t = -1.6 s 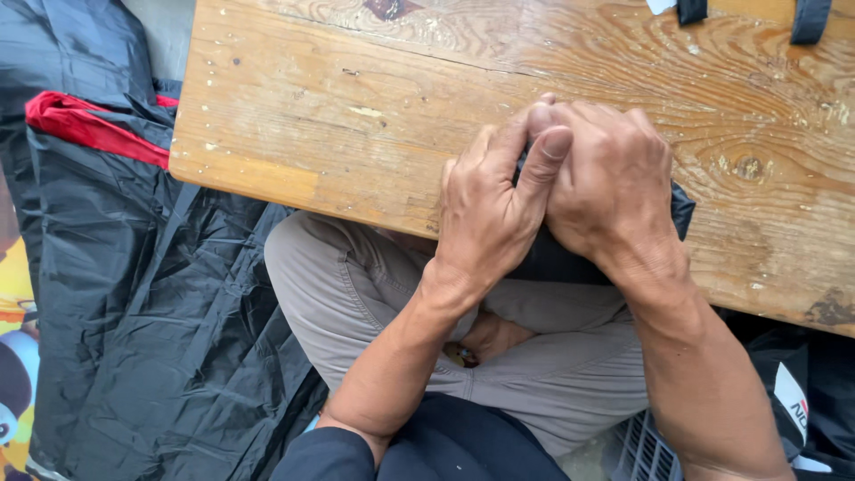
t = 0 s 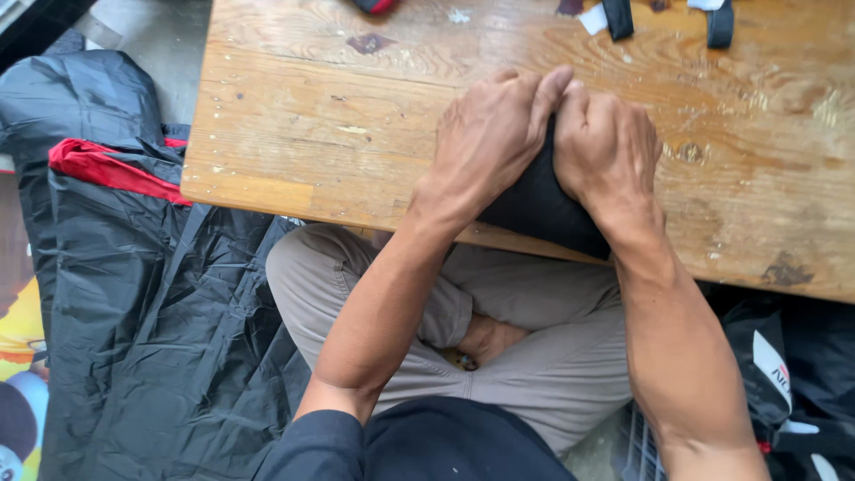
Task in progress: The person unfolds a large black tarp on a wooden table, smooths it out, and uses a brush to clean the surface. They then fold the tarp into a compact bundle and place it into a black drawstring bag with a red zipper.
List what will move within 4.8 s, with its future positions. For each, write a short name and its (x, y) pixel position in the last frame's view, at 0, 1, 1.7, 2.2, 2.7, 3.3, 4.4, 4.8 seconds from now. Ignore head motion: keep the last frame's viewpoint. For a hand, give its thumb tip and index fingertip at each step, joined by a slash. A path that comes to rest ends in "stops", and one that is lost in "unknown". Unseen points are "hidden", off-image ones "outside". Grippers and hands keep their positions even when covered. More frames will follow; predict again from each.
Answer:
folded black tarp bundle: (541, 200) (520, 187) (566, 113) (569, 121) (551, 115) (562, 119) (568, 336) (514, 384)
black VISION pouch with red zipper: hidden hidden outside outside outside outside (462, 182) (462, 177)
right hand: (582, 93)/(575, 142) (492, 150)/(563, 93) (534, 99)/(540, 45) (559, 122)/(555, 123) (562, 98)/(564, 108) (589, 100)/(584, 108) (598, 340)/(594, 331) (543, 377)/(533, 370)

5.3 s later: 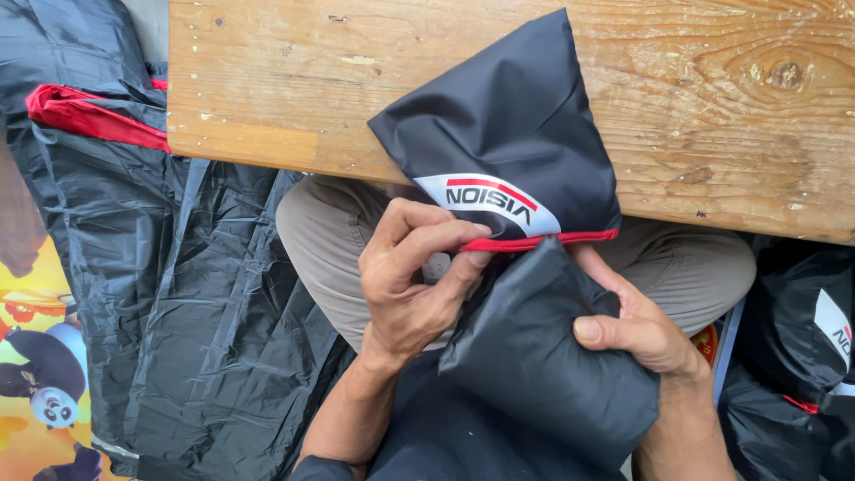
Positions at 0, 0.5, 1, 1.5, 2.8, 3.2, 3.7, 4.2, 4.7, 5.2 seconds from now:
folded black tarp bundle: (550, 350) (557, 356) (586, 361) (593, 345) (603, 316) (635, 305) (578, 318) (584, 286) (588, 285) (609, 283)
black VISION pouch with red zipper: (505, 144) (501, 148) (494, 178) (523, 182) (557, 133) (520, 161) (565, 180) (619, 161) (623, 160) (661, 163)
left hand: (488, 247)/(479, 234) (491, 245)/(487, 241) (484, 297)/(497, 298) (497, 331)/(498, 328) (502, 247)/(478, 216) (502, 276)/(491, 247) (494, 272)/(472, 252) (510, 252)/(499, 243) (505, 240)/(513, 228) (547, 259)/(537, 256)
right hand: (582, 332)/(541, 246) (587, 326)/(552, 294) (614, 318)/(580, 267) (618, 289)/(613, 243) (558, 280)/(541, 256) (591, 242)/(580, 240) (619, 312)/(631, 256) (625, 301)/(691, 242) (625, 304)/(708, 245) (618, 293)/(736, 277)

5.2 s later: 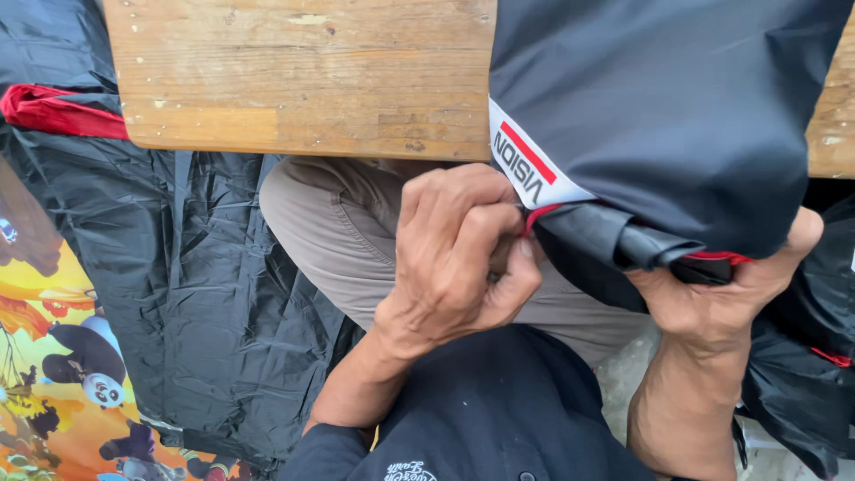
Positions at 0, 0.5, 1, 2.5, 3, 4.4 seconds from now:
folded black tarp bundle: (608, 251) (618, 253) (642, 246) hidden hidden hidden
black VISION pouch with red zipper: (655, 114) (684, 106) (674, 95) (546, 152) (550, 155) (449, 194)
left hand: (523, 239)/(511, 237) (544, 234)/(537, 229) (556, 209)/(548, 200) (556, 241)/(519, 153) (559, 235)/(526, 156) (455, 265)/(432, 176)
right hand: (618, 261)/(752, 237) (633, 251)/(766, 230) (618, 248)/(773, 197) (586, 234)/(678, 163) (583, 197)/(654, 155) (560, 169)/(566, 194)

